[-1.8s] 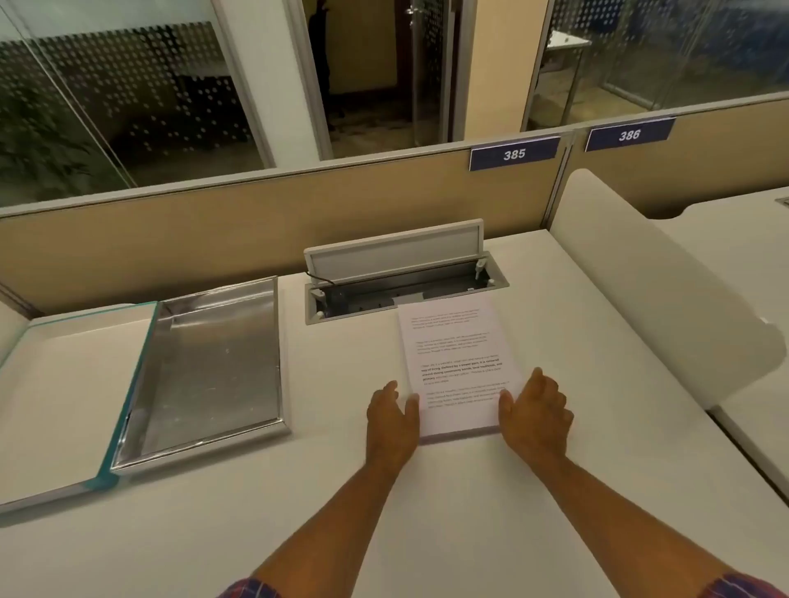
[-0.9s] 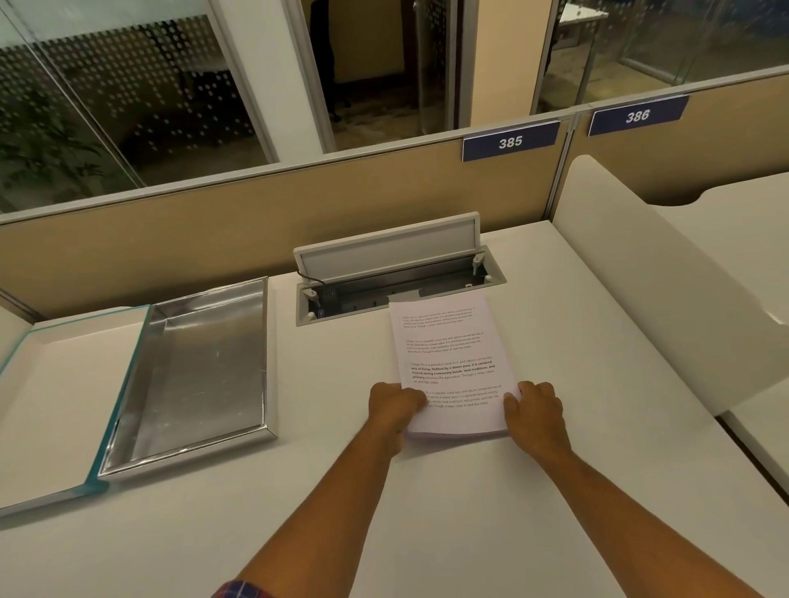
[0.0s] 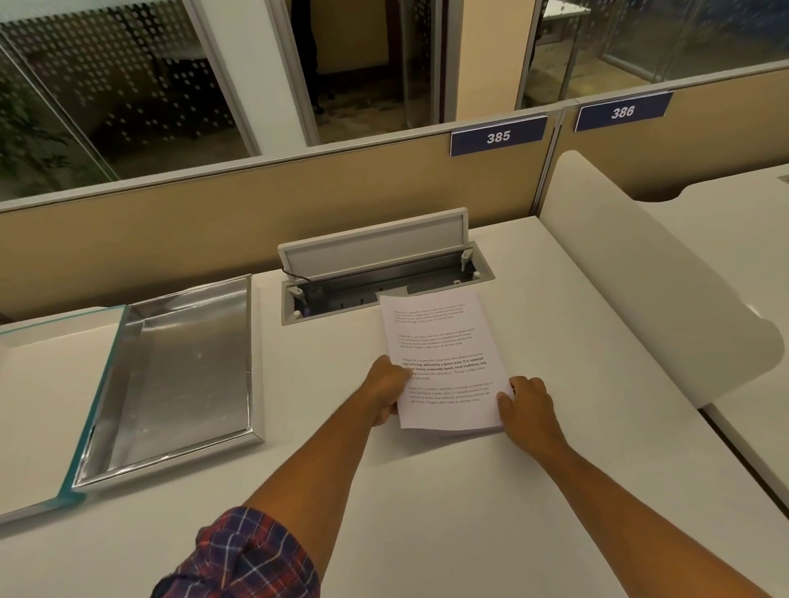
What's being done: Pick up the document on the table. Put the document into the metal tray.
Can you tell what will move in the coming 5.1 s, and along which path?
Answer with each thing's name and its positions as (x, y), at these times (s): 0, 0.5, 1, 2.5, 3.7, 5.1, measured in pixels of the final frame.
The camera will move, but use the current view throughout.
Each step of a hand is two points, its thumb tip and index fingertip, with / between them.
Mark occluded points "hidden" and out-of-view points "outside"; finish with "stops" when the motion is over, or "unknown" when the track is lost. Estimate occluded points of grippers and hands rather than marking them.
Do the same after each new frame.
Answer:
stack of printed paper: (444, 360) (432, 374) (327, 422) (248, 464) (177, 369) (181, 372)
left hand: (408, 374)/(410, 365) (386, 392)/(392, 377) (268, 457)/(275, 432) (188, 514)/(179, 486) (128, 388)/(139, 388) (77, 405)/(81, 397)
right hand: (504, 395)/(512, 394) (491, 374)/(491, 384) (388, 397)/(386, 392) (326, 473)/(291, 467) (218, 353)/(225, 363) (154, 426)/(182, 386)

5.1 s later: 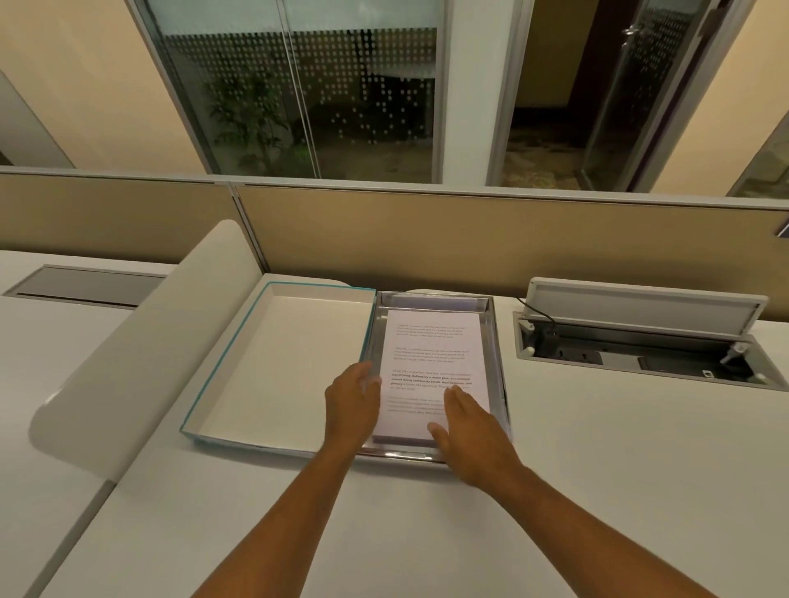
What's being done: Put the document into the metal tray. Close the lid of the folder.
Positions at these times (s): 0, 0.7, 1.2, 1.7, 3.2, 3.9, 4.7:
teal and white folder lid: (286, 366) (286, 366) (278, 349) (336, 320) (434, 362) (434, 369) (427, 376)
left hand: (371, 379)/(368, 371) (273, 438)/(240, 461) (277, 415)/(240, 409) (339, 398)/(295, 367) (360, 406)/(359, 407) (356, 423)/(367, 428) (423, 332)/(402, 309)
right hand: (429, 425)/(446, 392) (428, 457)/(448, 423) (427, 457)/(448, 422) (417, 437)/(447, 400) (504, 424)/(506, 450) (502, 439)/(506, 465) (442, 404)/(478, 374)

